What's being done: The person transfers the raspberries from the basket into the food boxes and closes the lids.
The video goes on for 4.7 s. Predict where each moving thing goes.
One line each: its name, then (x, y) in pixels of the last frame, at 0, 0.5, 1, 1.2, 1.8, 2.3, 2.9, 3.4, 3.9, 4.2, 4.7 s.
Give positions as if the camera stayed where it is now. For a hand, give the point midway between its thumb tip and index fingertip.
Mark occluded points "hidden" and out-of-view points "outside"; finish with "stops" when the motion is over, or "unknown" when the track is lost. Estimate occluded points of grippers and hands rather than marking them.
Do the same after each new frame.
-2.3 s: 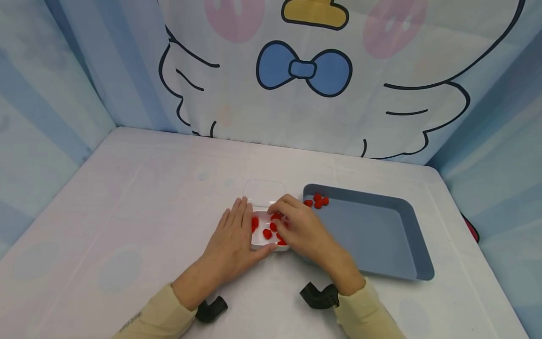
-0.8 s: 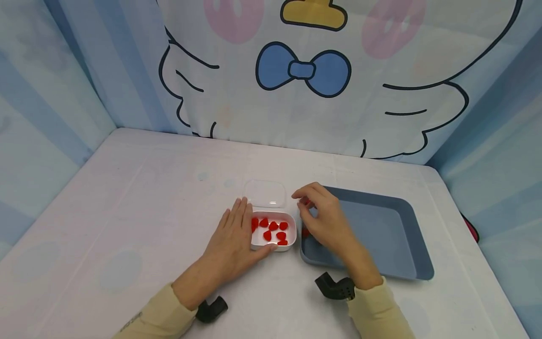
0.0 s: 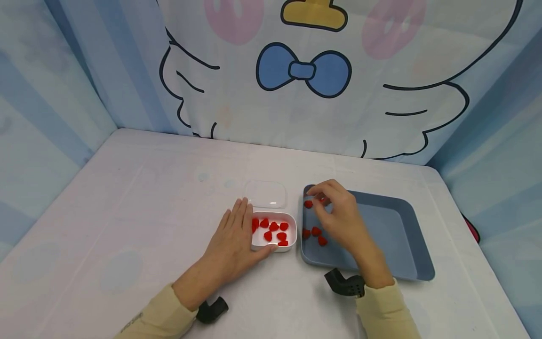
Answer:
red raspberry: (318, 199) (318, 199) (318, 199) (318, 199) (317, 201) (316, 203) (316, 207) stops
red raspberry: (319, 205) (319, 205) (319, 205) (319, 205) (319, 207) (317, 211) (317, 216) (318, 223) stops
right hand: (313, 198) (323, 197) (320, 203) (319, 203) (316, 205) (312, 206) (312, 210) (316, 210) (311, 209) (315, 207) (318, 208)

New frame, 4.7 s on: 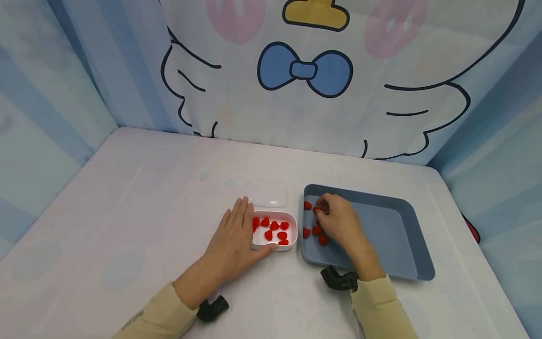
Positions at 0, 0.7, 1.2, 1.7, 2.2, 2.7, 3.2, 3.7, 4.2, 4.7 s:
red raspberry: (316, 210) (318, 208) (318, 208) (319, 206) (319, 205) (315, 202) (311, 201) (304, 203) (292, 209) (285, 213)
right hand: (318, 207) (315, 208) (317, 206) (316, 205) (315, 203) (312, 202) (307, 201) (299, 204) (287, 210) (281, 215)

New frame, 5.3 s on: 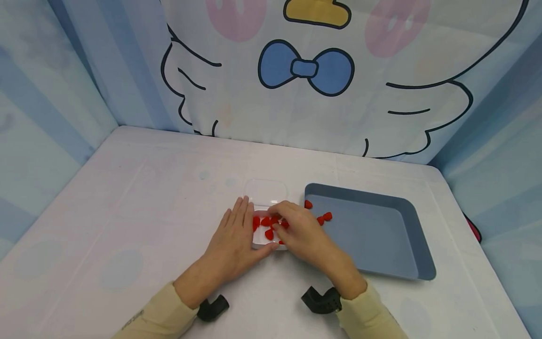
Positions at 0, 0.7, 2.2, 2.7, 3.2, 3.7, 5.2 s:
red raspberry: (274, 218) (258, 240) stops
right hand: (270, 221) (267, 221) (303, 200) (314, 198) (322, 199) (326, 203) (326, 215)

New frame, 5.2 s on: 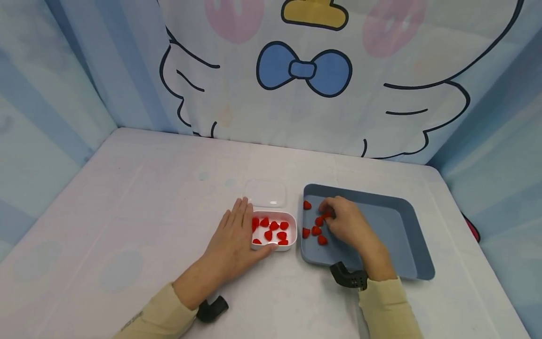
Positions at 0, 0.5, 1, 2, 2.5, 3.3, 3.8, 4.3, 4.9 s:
red raspberry: (326, 216) (327, 213) (325, 207) (310, 206) (296, 209) (278, 216) (270, 220) (262, 227) (259, 235)
right hand: (325, 215) (326, 213) (324, 206) (307, 208) (293, 211) (276, 218) (267, 223) (266, 222) (281, 211)

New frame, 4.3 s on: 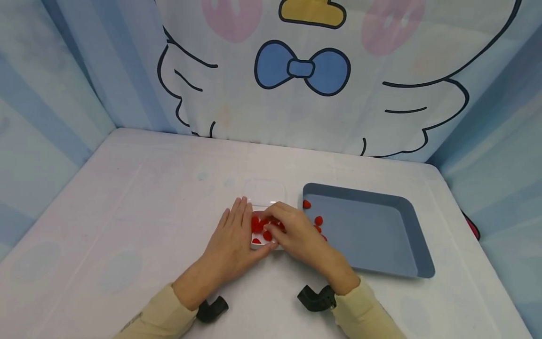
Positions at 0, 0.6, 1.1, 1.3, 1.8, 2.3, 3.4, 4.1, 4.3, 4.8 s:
right hand: (264, 222) (279, 211) (286, 207) (290, 204) (299, 201) (307, 197) (309, 204) stops

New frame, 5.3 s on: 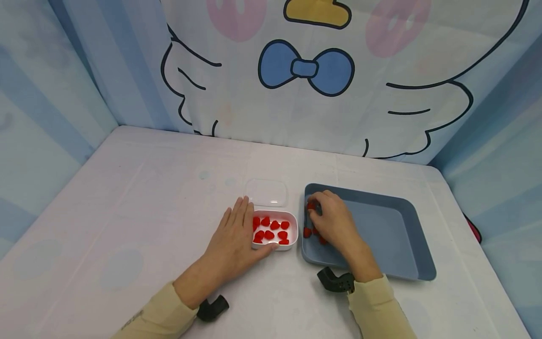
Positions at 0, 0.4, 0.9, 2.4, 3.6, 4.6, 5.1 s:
red raspberry: (311, 205) (311, 203) (309, 202) (273, 222) (266, 228) stops
right hand: (311, 206) (310, 204) (307, 204) (270, 223) (291, 210) (314, 206) (320, 207)

